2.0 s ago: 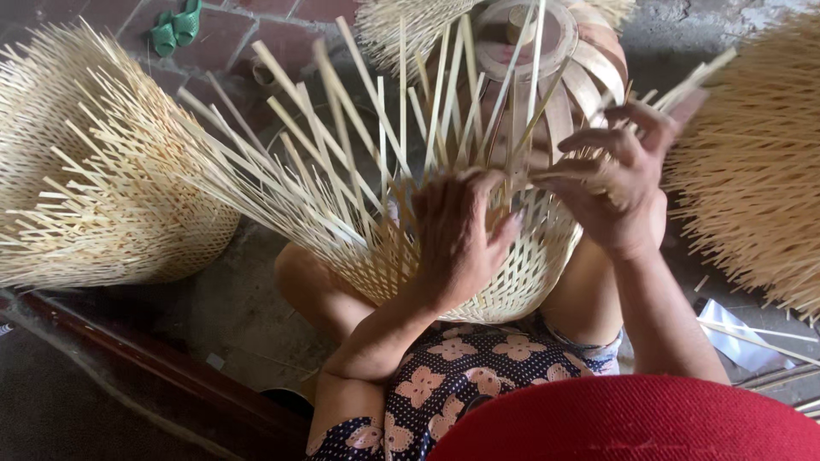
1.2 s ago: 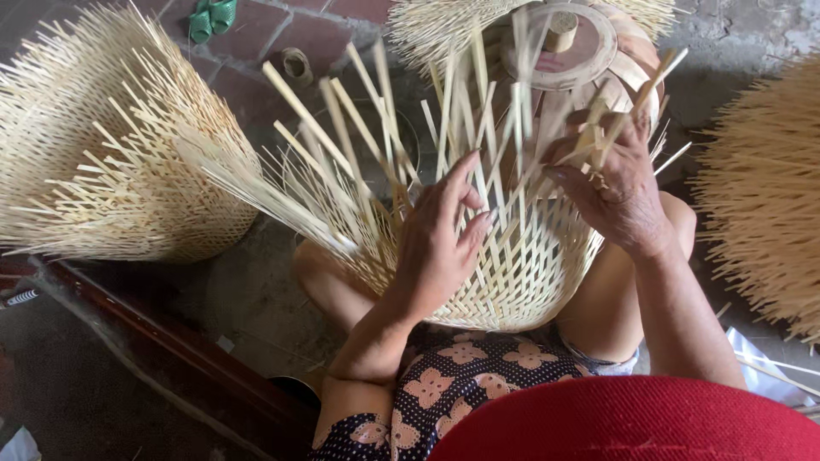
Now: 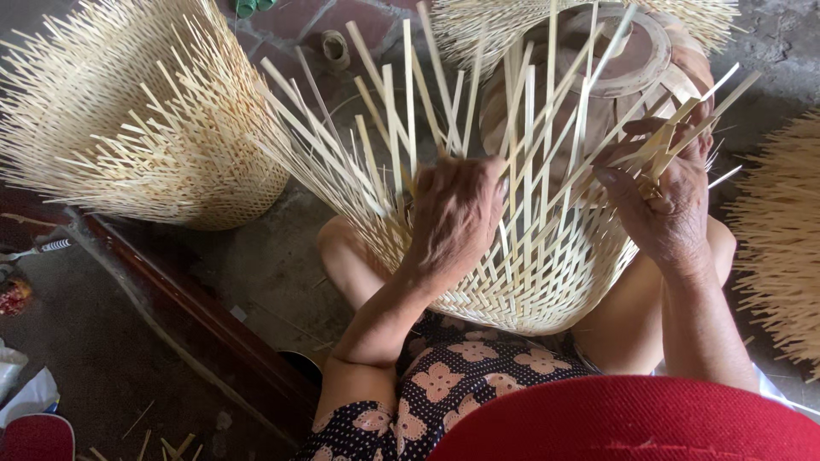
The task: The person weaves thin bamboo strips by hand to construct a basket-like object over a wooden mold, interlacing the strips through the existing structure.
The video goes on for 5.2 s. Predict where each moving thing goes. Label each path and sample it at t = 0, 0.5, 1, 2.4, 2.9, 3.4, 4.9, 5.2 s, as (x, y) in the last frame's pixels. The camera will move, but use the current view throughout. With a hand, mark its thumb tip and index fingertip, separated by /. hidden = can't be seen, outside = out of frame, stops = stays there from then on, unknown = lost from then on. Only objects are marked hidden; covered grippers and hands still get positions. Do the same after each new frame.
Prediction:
left hand: (505, 183)/(502, 168) (520, 194)/(519, 186) (533, 202)/(533, 175) (575, 213)/(560, 208) (572, 219)/(565, 208) (567, 213)/(563, 188) (567, 222)/(581, 212) (555, 216)/(558, 205)
right hand: (600, 167)/(606, 166) (601, 164)/(604, 165) (594, 164)/(604, 160) (597, 182)/(605, 161) (591, 186)/(587, 137) (593, 194)/(610, 190) (555, 196)/(559, 173) (564, 220)/(568, 213)

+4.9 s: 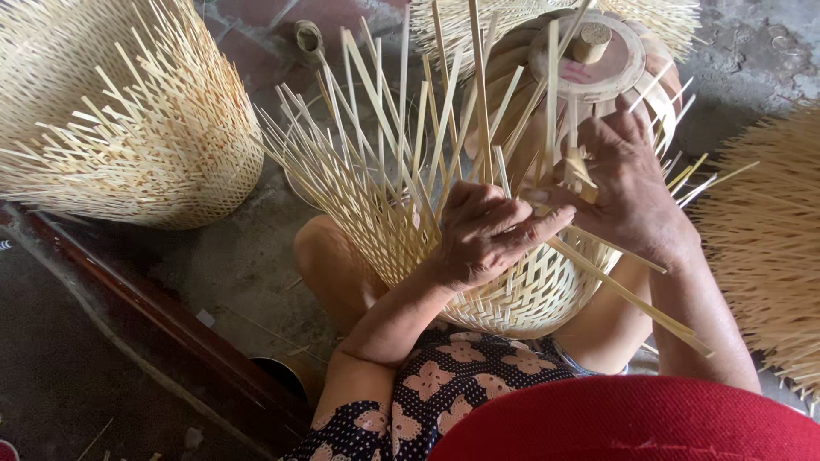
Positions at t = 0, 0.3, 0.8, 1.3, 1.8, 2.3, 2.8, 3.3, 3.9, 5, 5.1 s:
partly woven bamboo basket: (474, 256) (473, 259) (477, 257) (479, 257) (482, 251) (484, 255) (491, 254) (483, 251) (489, 249) (497, 248) (496, 248)
left hand: (551, 224)/(567, 213) (541, 217)/(544, 206) (539, 212)/(544, 209) (536, 210)/(536, 197) (517, 195)/(512, 174) (522, 195)/(519, 187) (483, 213)/(482, 186) (479, 209)/(465, 170) (483, 216)/(474, 201) (496, 209)/(483, 201) (496, 206)/(490, 200)
right hand: (538, 199)/(542, 177) (551, 221)/(555, 214) (549, 180)/(552, 172) (552, 192)/(564, 186) (552, 181)/(548, 174) (541, 183)/(542, 156) (537, 165)/(537, 155) (535, 153)/(535, 149) (538, 154)/(541, 147) (520, 188)/(519, 173) (514, 174)/(515, 157)

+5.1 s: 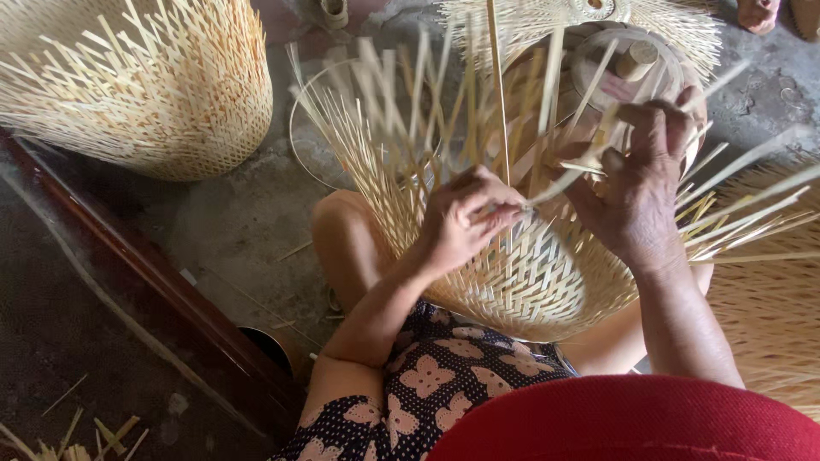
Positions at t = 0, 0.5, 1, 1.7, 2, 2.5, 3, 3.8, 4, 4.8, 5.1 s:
partly woven bamboo basket: (519, 254) (527, 256) (523, 255) (511, 254) (530, 253) (533, 255) (528, 256) (539, 257) stops
left hand: (522, 212)/(519, 205) (524, 215)/(519, 201) (513, 197)/(509, 177) (497, 182)/(486, 168) (518, 191)/(506, 177) (521, 194)/(523, 178) (537, 216)/(524, 186) (548, 230)/(534, 219) (546, 228)/(534, 215) (547, 218)/(542, 212) (541, 195)/(537, 185)
right hand: (551, 182)/(558, 166) (551, 171)/(559, 150) (549, 166)/(551, 137) (615, 142)/(618, 107) (631, 153)/(654, 97) (632, 147)/(661, 92) (607, 152)/(615, 141) (567, 190)/(572, 165) (566, 217)/(571, 181) (569, 180)/(578, 141) (560, 198)/(576, 183)

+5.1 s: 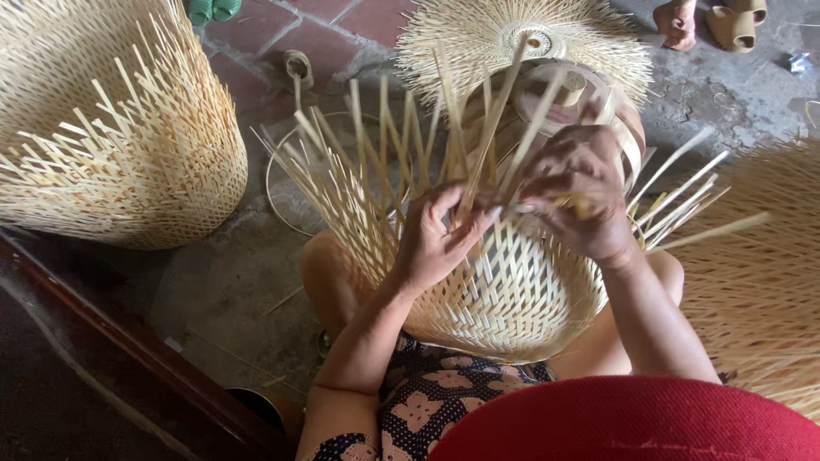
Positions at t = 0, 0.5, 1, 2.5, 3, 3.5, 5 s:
left hand: (495, 213)/(490, 204) (468, 228)/(456, 199) (479, 255)/(463, 258) (473, 230)/(462, 223) (466, 223)/(468, 223) (473, 227)/(478, 232) (476, 230)/(472, 228)
right hand: (513, 213)/(523, 199) (509, 189)/(505, 157) (509, 176)/(510, 161) (514, 188)/(509, 171) (483, 210)/(474, 179) (469, 205)/(492, 200) (496, 211)/(488, 166)

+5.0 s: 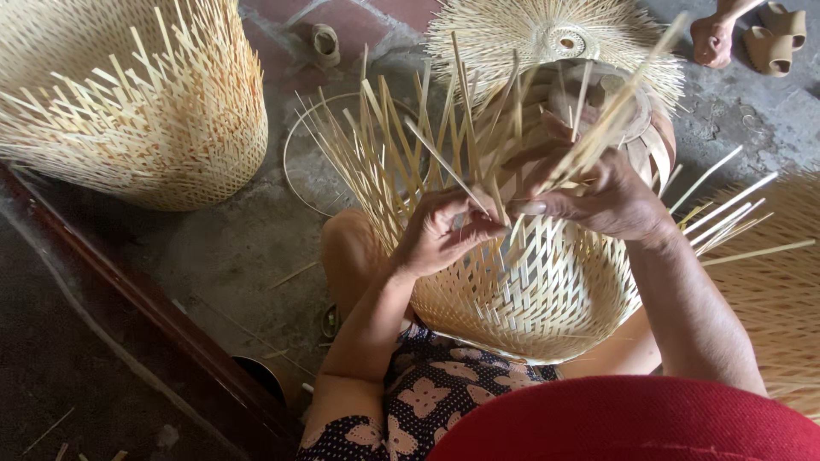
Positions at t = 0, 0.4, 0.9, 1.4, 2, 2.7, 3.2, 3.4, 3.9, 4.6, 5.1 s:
left hand: (503, 225)/(500, 222) (505, 219)/(498, 215) (505, 212)/(503, 205) (512, 205)/(506, 201) (513, 213)/(509, 205) (495, 196)/(489, 176) (487, 235)/(483, 212) (486, 236)/(483, 211) (454, 233)/(445, 205) (459, 189)/(448, 145) (468, 195)/(462, 173)
right hand: (527, 208)/(524, 162) (535, 220)/(538, 180) (516, 179)/(522, 161) (523, 190)/(525, 176) (527, 206)/(525, 191) (508, 191)/(524, 166) (511, 188)/(510, 137) (503, 194)/(499, 172) (528, 186)/(529, 155) (523, 185)/(532, 166) (522, 184)/(521, 150)

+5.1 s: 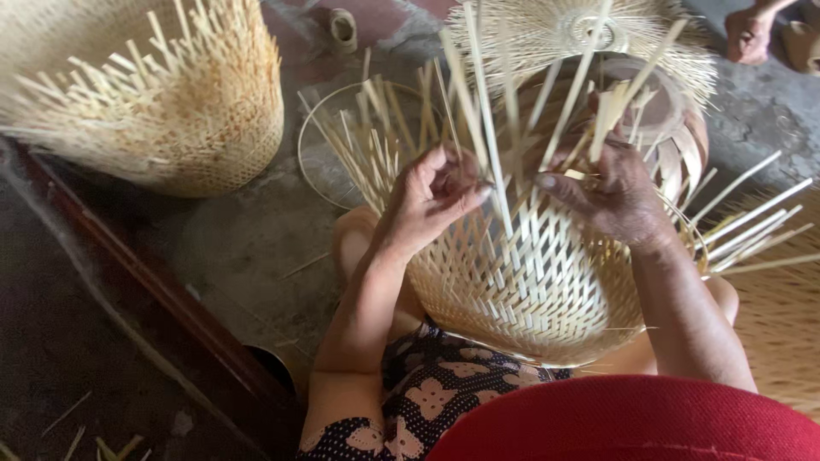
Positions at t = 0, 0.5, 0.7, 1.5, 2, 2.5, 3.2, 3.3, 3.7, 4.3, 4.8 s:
left hand: (485, 197)/(479, 174) (492, 193)/(479, 181) (498, 194)/(481, 175) (511, 215)/(509, 214) (493, 195)/(491, 197) (504, 199)/(500, 199) (494, 210)/(483, 194) (487, 213)/(480, 193) (486, 214)/(475, 194) (479, 193)/(478, 189) (437, 180)/(417, 151)
right hand: (541, 187)/(542, 151) (534, 185)/(545, 161) (536, 186)/(549, 166) (537, 183)/(534, 155) (528, 176)/(525, 167) (507, 179)/(519, 152) (501, 188)/(490, 154) (498, 186)/(490, 159) (493, 183)/(487, 159) (495, 195)/(497, 151) (499, 173)/(495, 140)

